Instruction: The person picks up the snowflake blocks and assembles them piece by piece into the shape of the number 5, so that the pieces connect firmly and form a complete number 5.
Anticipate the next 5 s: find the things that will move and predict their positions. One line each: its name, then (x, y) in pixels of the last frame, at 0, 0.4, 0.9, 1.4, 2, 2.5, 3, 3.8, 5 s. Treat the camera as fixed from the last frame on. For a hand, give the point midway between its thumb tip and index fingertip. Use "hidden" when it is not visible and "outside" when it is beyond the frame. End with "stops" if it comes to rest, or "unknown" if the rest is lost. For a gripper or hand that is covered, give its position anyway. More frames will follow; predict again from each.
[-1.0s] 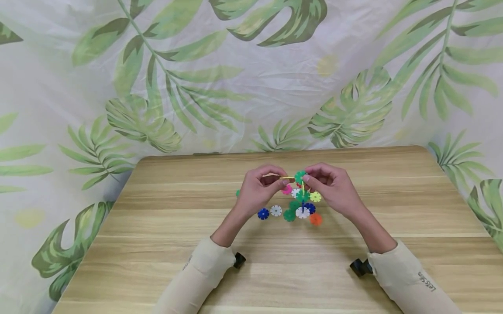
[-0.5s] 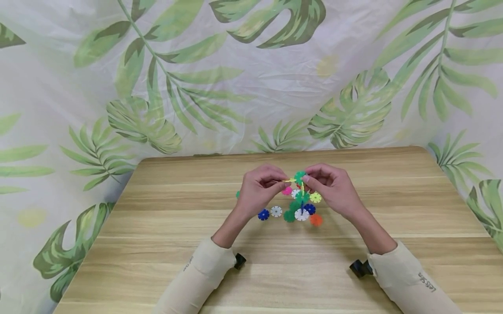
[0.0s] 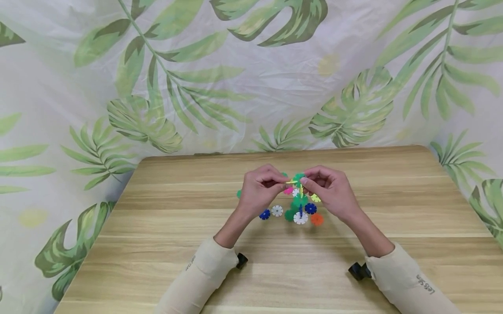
yellow snowflake block: (291, 182) (290, 181) (294, 181) (294, 182) (294, 180) (298, 176) (299, 176) (299, 176) (296, 180)
green snowflake block: (240, 194) (240, 194) (240, 194) (240, 194) (240, 194) (240, 194) (240, 194) (244, 194) (279, 178)
left hand: (278, 182) (279, 181) (281, 183) (281, 183) (280, 180) (260, 171) (247, 179) (237, 192) (269, 178)

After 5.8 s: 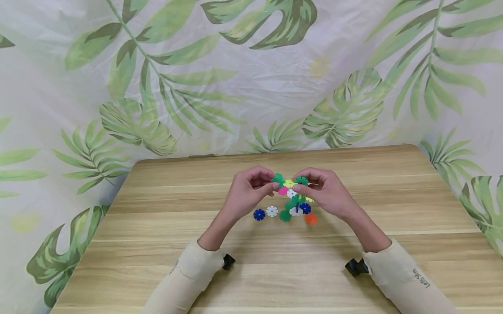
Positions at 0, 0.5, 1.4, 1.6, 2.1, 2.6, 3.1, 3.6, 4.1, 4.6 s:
snowflake block assembly: (299, 195) (297, 193) (296, 192) (297, 192) (299, 192) (309, 186) (317, 177) (327, 172) stops
yellow snowflake block: (289, 183) (290, 184) (290, 186) (290, 186) (292, 183) (304, 178) (313, 170) (323, 164) stops
green snowflake block: (279, 181) (281, 182) (281, 182) (282, 183) (283, 180) (293, 178) (302, 170) (311, 163) stops
left hand: (268, 183) (270, 185) (271, 185) (272, 185) (274, 182) (279, 181) (277, 182) (287, 187) (298, 194) (303, 197)
right hand: (283, 185) (284, 186) (283, 187) (283, 187) (285, 183) (287, 181) (297, 172) (306, 166) stops

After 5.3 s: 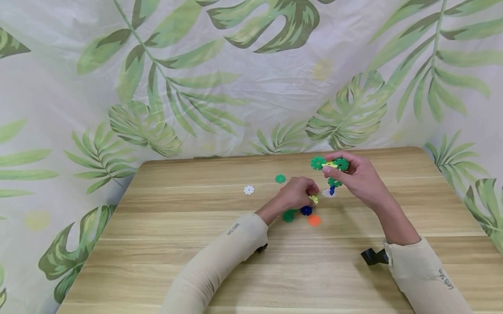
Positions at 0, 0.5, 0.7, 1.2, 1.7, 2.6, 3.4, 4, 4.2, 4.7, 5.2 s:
snowflake block assembly: (333, 172) (333, 172) (332, 172) (335, 178) (335, 178) (322, 182) (310, 181) (307, 182) stops
yellow snowflake block: (329, 164) (329, 165) (328, 166) (331, 170) (331, 171) (316, 177) (304, 175) (302, 177) (302, 176) (300, 178) (304, 181)
green snowflake block: (317, 163) (317, 163) (316, 164) (319, 169) (319, 170) (305, 176) (293, 175) (291, 176) (291, 176) (289, 178) (294, 178)
yellow snowflake block: (314, 200) (311, 202) (310, 204) (308, 204) (296, 190) (286, 178) (277, 175) (278, 178) (280, 177) (280, 179) (283, 182)
left hand: (307, 199) (304, 202) (303, 203) (302, 200) (289, 187) (276, 177) (269, 177) (270, 180) (270, 180) (269, 183) (273, 184)
right hand: (313, 165) (312, 166) (312, 167) (314, 172) (314, 172) (300, 179) (288, 178) (286, 179) (286, 179) (283, 180) (283, 183)

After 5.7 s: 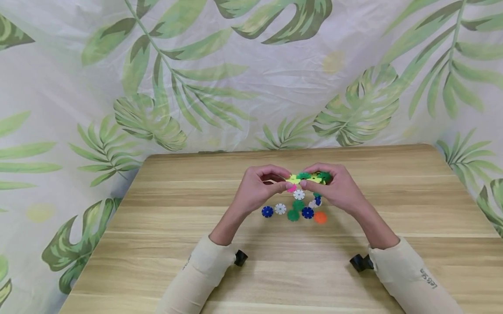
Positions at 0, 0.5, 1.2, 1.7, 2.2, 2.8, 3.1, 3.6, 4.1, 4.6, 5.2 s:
snowflake block assembly: (314, 181) (317, 181) (325, 178) (326, 177) (326, 176) (325, 177) (325, 176) (324, 178) (322, 178) (321, 179) (318, 181)
yellow snowflake block: (314, 179) (317, 181) (327, 175) (328, 174) (328, 174) (327, 174) (326, 174) (325, 175) (323, 177) (322, 177) (319, 180)
green snowflake block: (304, 176) (307, 179) (316, 172) (316, 171) (317, 171) (315, 171) (315, 171) (313, 173) (312, 174) (311, 175) (308, 178)
yellow snowflake block: (294, 180) (297, 181) (303, 174) (303, 172) (303, 171) (302, 172) (303, 173) (301, 174) (300, 176) (299, 177) (297, 180)
blue snowflake block: (267, 211) (267, 211) (267, 211) (267, 211) (267, 211) (269, 210) (268, 210) (273, 190) (281, 172) (287, 173) (289, 178)
left hand: (281, 181) (284, 182) (274, 179) (268, 193) (263, 204) (262, 209) (262, 210) (267, 191) (274, 169) (277, 171) (278, 176)
right hand: (291, 180) (293, 182) (300, 175) (301, 175) (301, 174) (300, 175) (300, 175) (298, 177) (297, 178) (296, 179) (294, 181)

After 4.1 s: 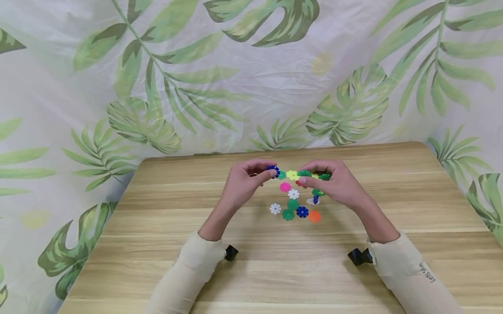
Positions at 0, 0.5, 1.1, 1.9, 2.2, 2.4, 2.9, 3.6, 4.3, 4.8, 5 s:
snowflake block assembly: (314, 177) (313, 178) (311, 180) (311, 181) (310, 181) (310, 181) (308, 182) (307, 180) (299, 158) (295, 149) (291, 146)
yellow snowflake block: (315, 176) (314, 176) (311, 179) (312, 180) (312, 180) (312, 180) (310, 182) (307, 179) (295, 159) (286, 151) (283, 149)
green snowflake block: (304, 174) (303, 175) (301, 178) (301, 178) (301, 177) (301, 177) (300, 182) (297, 182) (287, 164) (281, 158) (279, 157)
yellow snowflake block: (292, 175) (291, 176) (290, 179) (290, 181) (290, 180) (290, 180) (290, 186) (289, 187) (282, 172) (277, 166) (275, 166)
blue snowflake block: (273, 172) (279, 173) (281, 178) (282, 179) (281, 178) (281, 178) (282, 186) (280, 187) (276, 177) (273, 174) (272, 174)
left hand: (267, 169) (270, 171) (271, 176) (273, 177) (271, 177) (271, 178) (274, 185) (272, 188) (265, 177) (261, 173) (261, 174)
right hand: (290, 177) (289, 178) (287, 181) (286, 183) (287, 182) (287, 182) (286, 186) (286, 182) (295, 167) (298, 166) (300, 163)

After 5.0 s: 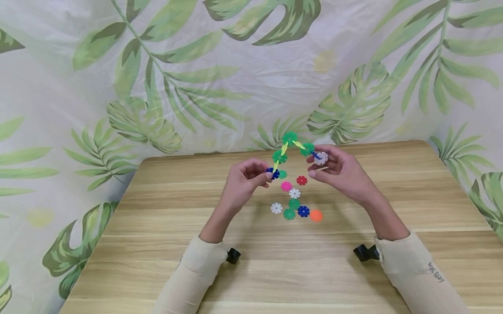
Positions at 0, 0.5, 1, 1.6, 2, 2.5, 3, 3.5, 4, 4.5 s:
snowflake block assembly: (292, 146) (283, 146) (272, 148) (263, 140) (260, 138) (257, 139) (260, 139) (263, 140) (269, 139) (279, 134)
yellow snowflake block: (284, 148) (274, 147) (261, 153) (253, 146) (251, 145) (248, 146) (251, 146) (253, 147) (261, 146) (270, 141)
green snowflake block: (280, 157) (271, 156) (261, 161) (256, 156) (253, 154) (250, 154) (253, 156) (256, 157) (263, 156) (272, 151)
yellow snowflake block: (276, 166) (268, 166) (262, 169) (257, 164) (255, 163) (252, 164) (254, 164) (257, 166) (265, 166) (275, 161)
blue snowflake block: (273, 174) (267, 174) (265, 173) (261, 169) (260, 169) (257, 170) (259, 171) (262, 173) (269, 173) (279, 169)
orange snowflake block: (316, 215) (316, 215) (316, 215) (316, 215) (316, 215) (316, 215) (315, 215) (314, 209) (302, 183) (294, 168)
left hand: (261, 173) (257, 173) (252, 174) (249, 170) (248, 169) (244, 170) (246, 171) (249, 173) (257, 173) (267, 169)
right hand: (301, 162) (300, 161) (300, 162) (298, 174) (300, 191) (304, 210) (305, 215) (304, 209) (292, 183) (284, 168)

